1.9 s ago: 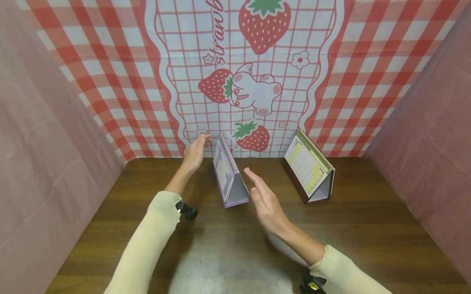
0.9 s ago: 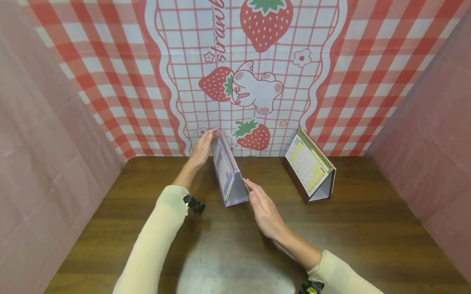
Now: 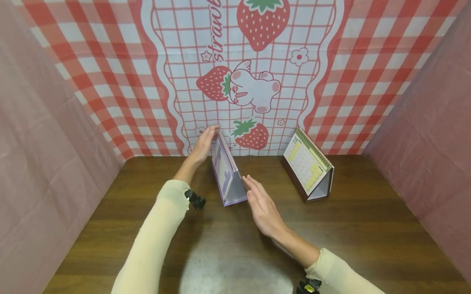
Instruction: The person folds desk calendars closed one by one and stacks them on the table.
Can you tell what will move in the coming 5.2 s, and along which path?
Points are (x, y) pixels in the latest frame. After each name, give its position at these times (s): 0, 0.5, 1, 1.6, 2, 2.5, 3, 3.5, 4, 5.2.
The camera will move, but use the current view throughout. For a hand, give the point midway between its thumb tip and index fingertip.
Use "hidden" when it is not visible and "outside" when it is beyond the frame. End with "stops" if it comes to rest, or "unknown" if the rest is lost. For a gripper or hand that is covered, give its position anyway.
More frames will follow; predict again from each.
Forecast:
right hand: (250, 183) (249, 183) (248, 183) (249, 182) (250, 183) (249, 183) (250, 182) (252, 180) (255, 175) (246, 171)

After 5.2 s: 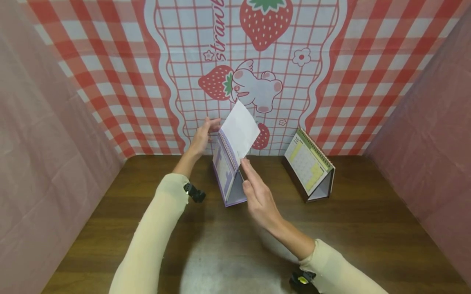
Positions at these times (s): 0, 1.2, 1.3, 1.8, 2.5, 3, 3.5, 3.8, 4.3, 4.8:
purple desk calendar: (232, 162) (225, 163) (225, 163) (222, 163) (220, 165) (219, 168) (223, 169) (225, 170) (227, 170) (229, 171)
left hand: (220, 119) (198, 111) (195, 112) (184, 115) (178, 126) (185, 137) (201, 148) (208, 149) (211, 146) (212, 139)
right hand: (247, 170) (237, 172) (236, 173) (233, 177) (232, 183) (231, 187) (232, 190) (231, 191) (233, 190) (244, 183)

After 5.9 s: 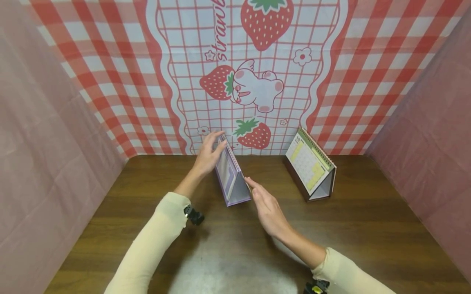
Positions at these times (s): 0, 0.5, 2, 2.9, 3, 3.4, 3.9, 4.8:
purple desk calendar: (231, 171) (231, 171) (234, 169) (235, 166) (235, 166) (234, 165) (232, 162) (226, 162)
left hand: (230, 136) (236, 143) (235, 143) (235, 140) (233, 135) (227, 125) (220, 112) (206, 107)
right hand: (254, 183) (252, 183) (256, 178) (254, 172) (254, 172) (252, 170) (248, 166) (238, 167)

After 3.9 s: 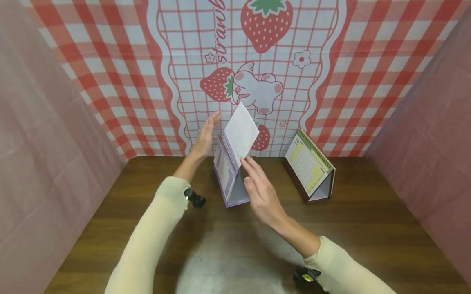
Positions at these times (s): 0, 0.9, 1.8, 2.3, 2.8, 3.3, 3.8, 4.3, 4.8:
purple desk calendar: (232, 163) (225, 163) (222, 163) (221, 166) (220, 168) (223, 170) (228, 171) stops
left hand: (220, 114) (206, 108) (196, 116) (188, 125) (184, 140) (198, 149) (207, 152) (210, 145) (215, 137)
right hand: (248, 167) (238, 168) (229, 178) (228, 186) (228, 190) (229, 195) (230, 194) (239, 183) (253, 181)

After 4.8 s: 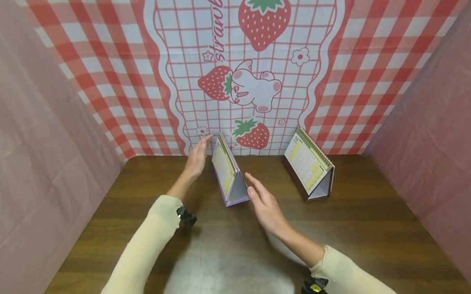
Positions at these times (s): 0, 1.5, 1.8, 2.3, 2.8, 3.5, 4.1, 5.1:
left hand: (214, 136) (224, 136) (223, 136) (223, 136) (223, 136) (223, 136) (222, 136) (220, 128)
right hand: (252, 180) (253, 182) (249, 187) (250, 184) (254, 182) (255, 177) (257, 170) unknown

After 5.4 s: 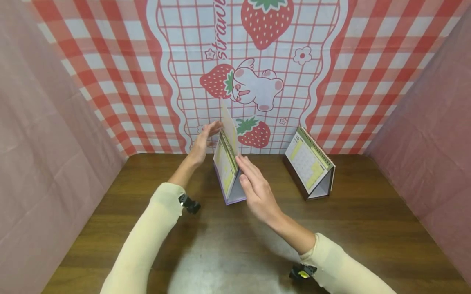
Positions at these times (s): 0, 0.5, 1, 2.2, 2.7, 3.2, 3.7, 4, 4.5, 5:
purple desk calendar: (229, 162) (225, 161) (222, 161) (221, 167) (225, 168) (227, 169) (229, 170) (229, 170) (229, 168) (233, 166)
left hand: (217, 122) (204, 114) (192, 117) (194, 143) (207, 149) (208, 144) (215, 141) (216, 142) (214, 143) (211, 146)
right hand: (242, 167) (237, 171) (234, 173) (231, 189) (232, 191) (235, 187) (244, 181) (241, 182) (247, 178) (258, 169)

